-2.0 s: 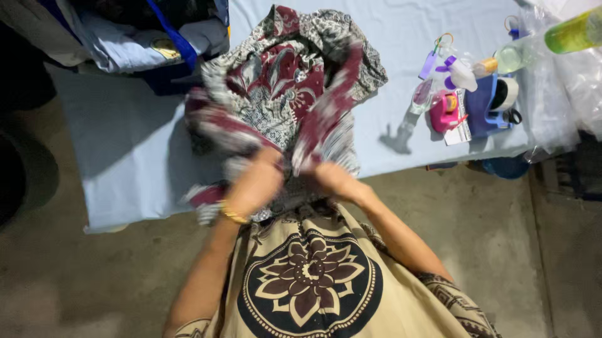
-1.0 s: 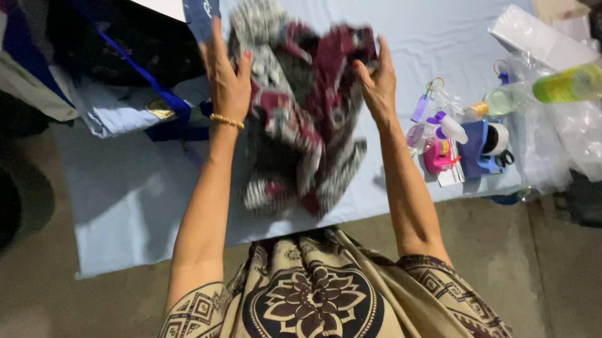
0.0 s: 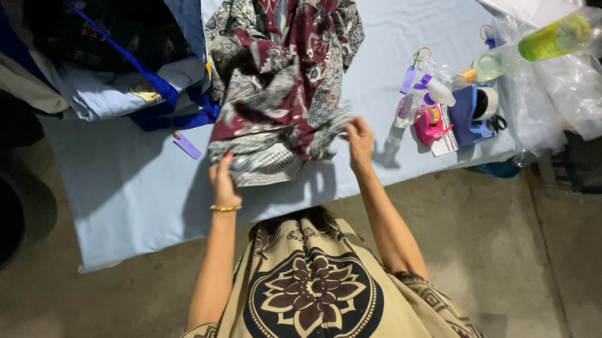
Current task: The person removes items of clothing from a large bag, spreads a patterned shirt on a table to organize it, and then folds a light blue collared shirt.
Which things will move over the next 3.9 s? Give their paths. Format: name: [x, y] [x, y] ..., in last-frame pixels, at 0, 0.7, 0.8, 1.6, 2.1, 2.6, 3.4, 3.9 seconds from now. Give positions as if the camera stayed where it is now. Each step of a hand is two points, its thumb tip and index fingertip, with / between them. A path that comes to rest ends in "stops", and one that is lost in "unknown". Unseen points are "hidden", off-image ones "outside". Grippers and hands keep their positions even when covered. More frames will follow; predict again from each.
maroon and grey patterned shirt: [282, 80] [288, 96] [290, 96] [310, 90] [312, 95] [311, 103] stops
left hand: [228, 157]/[225, 161] [249, 182]/[249, 168] [251, 177]/[249, 170] [291, 194]/[284, 175] [294, 206]/[293, 203] [300, 179]/[296, 171] [299, 205]/[301, 184] [312, 184]/[317, 183]
right hand: [347, 124]/[345, 123] [345, 188]/[339, 165] [349, 177]/[342, 171] [335, 181]/[342, 159] [348, 185]/[342, 171] [339, 170]/[336, 155] [342, 175]/[343, 172] [339, 173]/[339, 170]

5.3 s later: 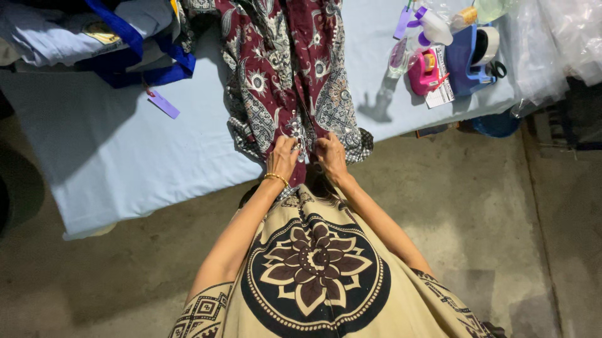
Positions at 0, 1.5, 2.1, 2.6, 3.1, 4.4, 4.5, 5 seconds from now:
maroon and grey patterned shirt: [290, 75] [280, 65] [277, 65] stops
left hand: [298, 151]/[294, 140] [289, 141]/[288, 142] [288, 140]/[288, 142] [287, 138]/[285, 142] [287, 137]/[285, 139] [280, 142]/[285, 127] [275, 143]/[279, 125] [268, 143]/[275, 130]
right hand: [320, 149]/[317, 143] [296, 142]/[302, 143] [297, 148]/[296, 144] [295, 147]/[296, 142] [295, 143]/[295, 139] [304, 135]/[309, 133] [294, 132]/[299, 120] [283, 132]/[294, 126]

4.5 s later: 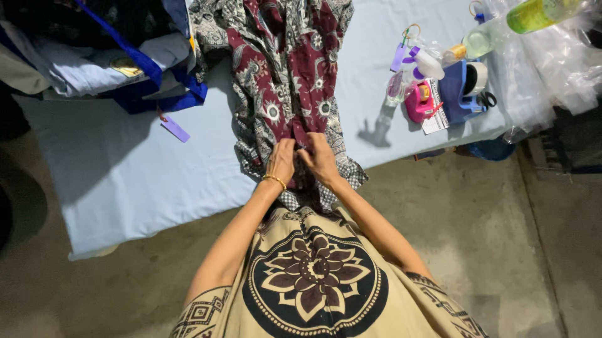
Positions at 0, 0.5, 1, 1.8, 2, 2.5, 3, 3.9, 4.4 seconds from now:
left hand: [288, 159]/[293, 143] [282, 159]/[289, 148] [289, 154]/[294, 145] [291, 153]/[289, 152] [292, 154]/[291, 152] [291, 154]/[291, 150] [291, 144]/[292, 135] stops
right hand: [306, 150]/[312, 138] [296, 149]/[306, 145] [308, 152]/[308, 150] [310, 156]/[308, 153] [310, 153]/[309, 151] [302, 155]/[303, 154] [303, 141]/[302, 136] [300, 145]/[302, 142] [299, 147]/[301, 146]

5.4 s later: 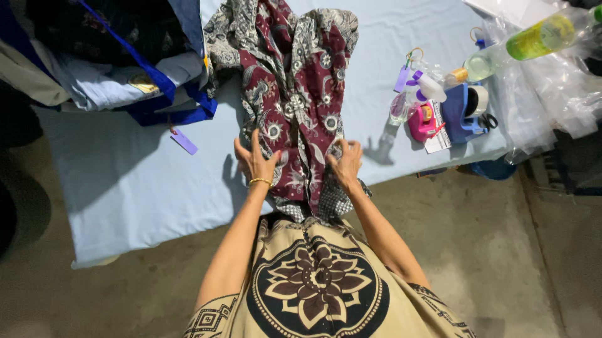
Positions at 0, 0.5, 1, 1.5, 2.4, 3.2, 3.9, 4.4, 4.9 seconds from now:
maroon and grey patterned shirt: [294, 108] [299, 125] [300, 129] [300, 130] [301, 132] [303, 134] [302, 137] [301, 135] [300, 130]
left hand: [277, 154]/[258, 131] [275, 202]/[273, 184] [289, 169]/[291, 151] [293, 170]/[295, 161] [304, 166]/[304, 166] [299, 171]/[301, 161] [303, 188]/[307, 171] [301, 179]/[301, 156] [302, 174]/[301, 166]
right hand: [332, 156]/[337, 145] [361, 184]/[358, 180] [308, 166]/[309, 151] [312, 169]/[312, 165] [318, 168]/[311, 161] [314, 162]/[317, 158] [316, 157]/[315, 158] [314, 158]/[315, 161] [312, 173]/[314, 168]

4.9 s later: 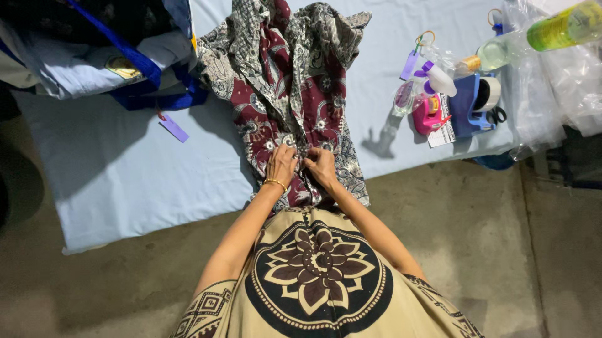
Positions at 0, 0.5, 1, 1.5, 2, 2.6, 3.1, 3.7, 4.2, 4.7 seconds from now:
left hand: [296, 161]/[296, 152] [299, 150]/[296, 150] [295, 146]/[295, 141] [298, 136]/[299, 133] [295, 120]/[295, 116] [293, 125]/[293, 122] [292, 128]/[295, 126] [288, 131]/[287, 129] [287, 136]/[285, 138] [292, 142]/[285, 138]
right hand: [306, 160]/[308, 154] [303, 149]/[304, 150] [303, 145]/[302, 144] [304, 130]/[308, 131] [303, 126]/[304, 123] [300, 127]/[302, 124] [300, 133]/[300, 129] [296, 138]/[293, 134] [293, 143]/[294, 139] [298, 146]/[299, 144]

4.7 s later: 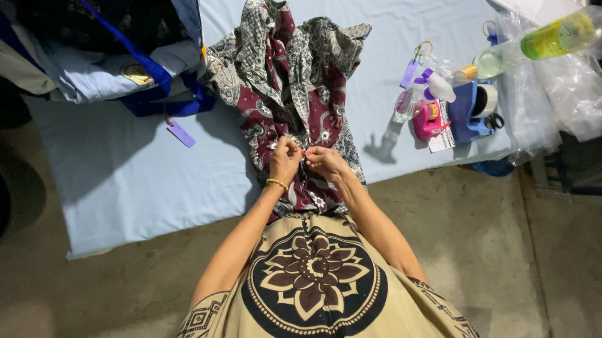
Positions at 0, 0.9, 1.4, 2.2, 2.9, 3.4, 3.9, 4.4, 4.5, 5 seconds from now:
maroon and grey patterned shirt: [297, 124] [307, 140] [305, 140] [300, 141] [300, 147] [299, 142] [298, 140] [295, 140] [294, 140] [287, 138]
left hand: [300, 152]/[294, 148] [294, 181]/[293, 181] [290, 160]/[294, 145] [291, 161]/[295, 153] [292, 154]/[290, 156] [298, 151]/[297, 150] [299, 147]/[297, 145] [294, 146]/[294, 149] [294, 145]/[292, 149] [286, 147]/[277, 140]
right hand: [307, 156]/[307, 154] [350, 176]/[349, 174] [304, 163]/[307, 142] [311, 152]/[313, 150] [309, 161]/[309, 157] [303, 149]/[304, 151] [305, 150]/[306, 147] [299, 151]/[299, 151] [297, 150]/[297, 150] [293, 155]/[293, 153]

